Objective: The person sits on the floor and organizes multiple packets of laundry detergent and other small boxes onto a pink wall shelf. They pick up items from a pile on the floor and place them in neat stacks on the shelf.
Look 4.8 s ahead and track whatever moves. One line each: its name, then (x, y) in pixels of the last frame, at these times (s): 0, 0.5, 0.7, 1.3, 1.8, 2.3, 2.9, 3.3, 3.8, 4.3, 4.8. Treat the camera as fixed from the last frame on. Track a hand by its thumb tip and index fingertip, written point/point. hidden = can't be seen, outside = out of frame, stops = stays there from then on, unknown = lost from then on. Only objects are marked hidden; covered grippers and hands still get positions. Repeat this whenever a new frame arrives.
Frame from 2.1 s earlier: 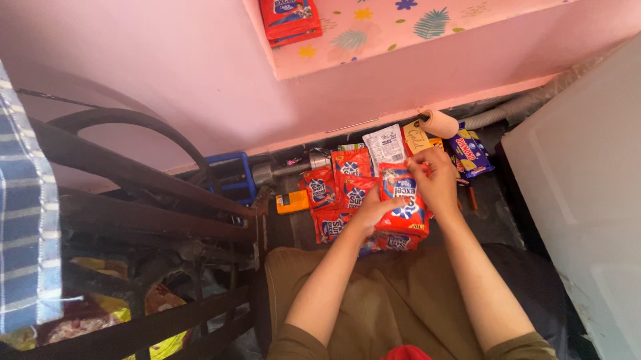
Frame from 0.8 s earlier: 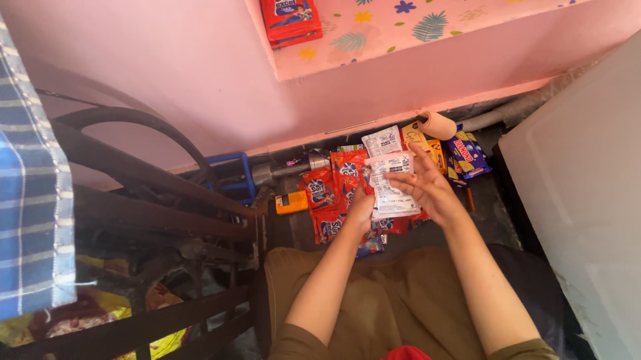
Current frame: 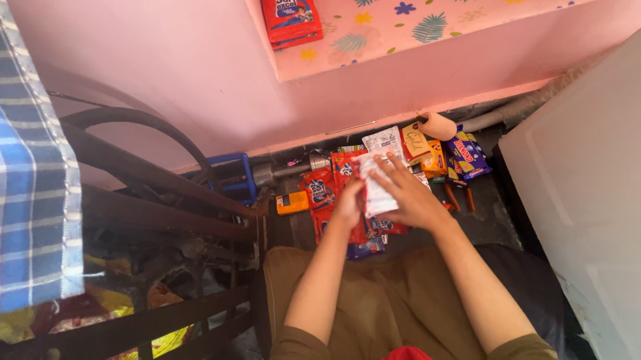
bundle of red Surf Excel sachets: (381, 186) (400, 178) (389, 183) (397, 192) (391, 187) (383, 190) (387, 196) (399, 169) (370, 171) (375, 155) (365, 121)
left hand: (365, 177)/(369, 159) (361, 166)/(352, 160) (369, 170)/(369, 163) (379, 180)/(366, 172) (356, 170)/(379, 169) (355, 174)/(374, 170) (358, 174)/(357, 172) (329, 172)/(355, 159) (345, 154)/(367, 148) (339, 130)/(357, 128) (333, 89)/(335, 79)
right hand: (381, 219)/(370, 171) (424, 171)/(409, 166) (415, 174)/(393, 173) (421, 165)/(415, 169) (395, 171)/(413, 154) (389, 157)/(403, 155) (391, 179)/(393, 164) (426, 165)/(416, 158) (424, 151)/(400, 154) (397, 145)/(403, 111) (390, 108)/(389, 82)

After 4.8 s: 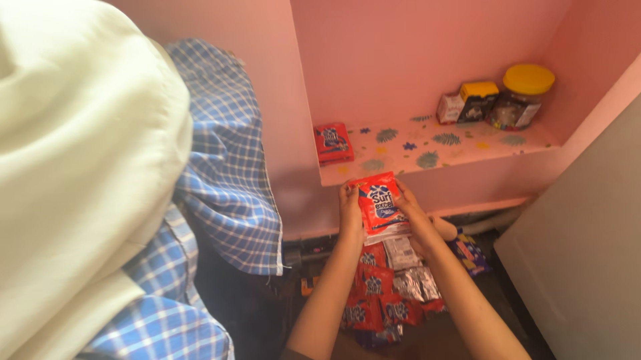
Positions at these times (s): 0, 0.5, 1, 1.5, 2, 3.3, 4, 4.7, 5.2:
bundle of red Surf Excel sachets: (381, 205) (361, 155) (330, 129) (331, 127) (328, 117) (330, 129) stops
blue Diamond packet: (470, 252) (470, 252) (470, 252) (470, 252) (470, 252) (470, 252) (472, 252) (470, 248) (453, 244)
left hand: (355, 185)/(355, 179) (316, 134)/(303, 111) (312, 128)/(301, 104) (312, 127)/(302, 103) (312, 127)/(303, 103) (308, 127)/(299, 103) (395, 260)/(377, 237) (391, 255)/(375, 234) (387, 254)/(374, 233)
right hand: (397, 198)/(394, 182) (368, 156)/(376, 130) (332, 121)/(337, 104) (347, 115)/(336, 117) (318, 138)/(320, 128) (398, 188)/(395, 172) (465, 264)/(484, 260) (461, 259)/(484, 263) (459, 252)/(477, 248)

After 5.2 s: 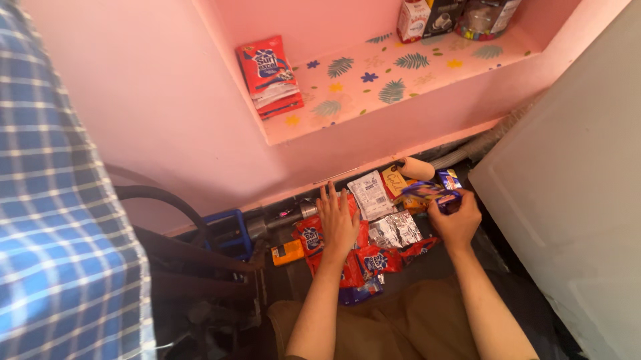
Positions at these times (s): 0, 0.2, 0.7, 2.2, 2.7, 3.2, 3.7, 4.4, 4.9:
blue Diamond packet: (429, 192) (404, 182) (324, 104) (309, 79) (315, 85) stops
blue Diamond packet: (450, 180) (450, 180) (450, 180) (450, 180) (450, 180) (456, 187) (458, 191) (447, 210) (357, 121)
left hand: (359, 210)/(343, 189) (355, 207)/(340, 181) (313, 147)/(299, 125) (314, 143)/(303, 133) (307, 149)/(296, 135) (303, 151)/(292, 135) (302, 151)/(291, 134) (305, 148)/(293, 130) (308, 144)/(295, 126)
right hand: (434, 199)/(454, 192) (416, 195)/(435, 182) (332, 120)/(349, 105) (325, 103)/(331, 69) (429, 194)/(438, 187) (439, 195)/(471, 182) (442, 197)/(462, 198) (454, 205)/(451, 209) (372, 145)/(368, 148)

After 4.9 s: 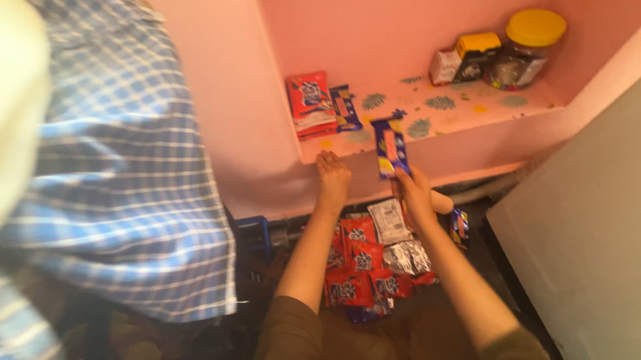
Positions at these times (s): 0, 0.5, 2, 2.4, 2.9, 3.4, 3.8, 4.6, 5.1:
blue Diamond packet: (391, 147) (350, 105) (347, 101) (343, 101) (345, 102) (345, 102) (345, 102) hidden hidden
blue Diamond packet: (460, 228) (460, 228) (460, 228) (460, 228) (460, 228) (465, 224) (431, 189) (346, 99) (347, 96)
left hand: (338, 165)/(328, 147) (343, 168)/(333, 152) (366, 150)/(352, 132) (358, 146)/(359, 126) (362, 153)/(362, 145) (367, 155)/(362, 148) (364, 155)/(360, 146) (364, 153)/(364, 143) (374, 156)/(364, 137)
right hand: (399, 171)/(395, 173) (352, 128)/(365, 103) (362, 126)/(362, 113) (363, 127)/(363, 108) (407, 178)/(408, 160) (446, 231)/(471, 225) (453, 240)/(473, 230) (346, 113)/(352, 103) (356, 118)/(354, 100)

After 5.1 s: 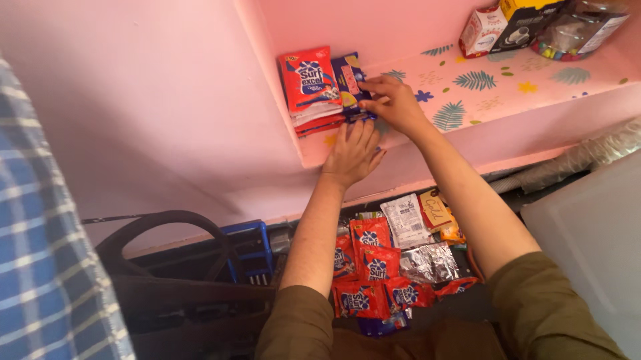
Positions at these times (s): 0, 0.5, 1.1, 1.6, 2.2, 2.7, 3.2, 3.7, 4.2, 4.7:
red Surf Excel sachet with white back: (406, 221) (406, 221) (406, 221) (406, 221) (404, 223) (411, 226) (429, 109) (394, 106) (402, 106) (400, 108)
right hand: (362, 106)/(359, 84) (373, 108)/(367, 84) (375, 117)/(372, 103) (436, 247)/(435, 241) (417, 249)/(415, 233) (426, 225)/(426, 222) (449, 122)/(483, 91) (398, 118)/(397, 97) (386, 125)/(399, 87) (388, 121)/(384, 99)

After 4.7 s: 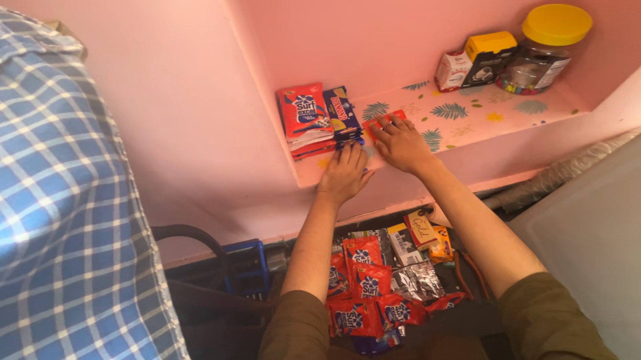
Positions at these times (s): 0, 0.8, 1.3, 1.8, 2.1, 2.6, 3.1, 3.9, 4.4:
red Surf Excel sachet with white back: (388, 131) (372, 111) (370, 112) (373, 116) stops
red Surf Excel sachet: (363, 253) (363, 253) (363, 253) (363, 253) (362, 253) (376, 243) (413, 137) (384, 108) (317, 99)
right hand: (378, 144)/(374, 125) (362, 128)/(355, 107) (363, 122)/(365, 104) (391, 214)/(389, 210) (366, 256)/(381, 242) (389, 241)/(390, 240) (437, 118)/(437, 107) (395, 102)/(401, 102) (337, 80)/(338, 77)

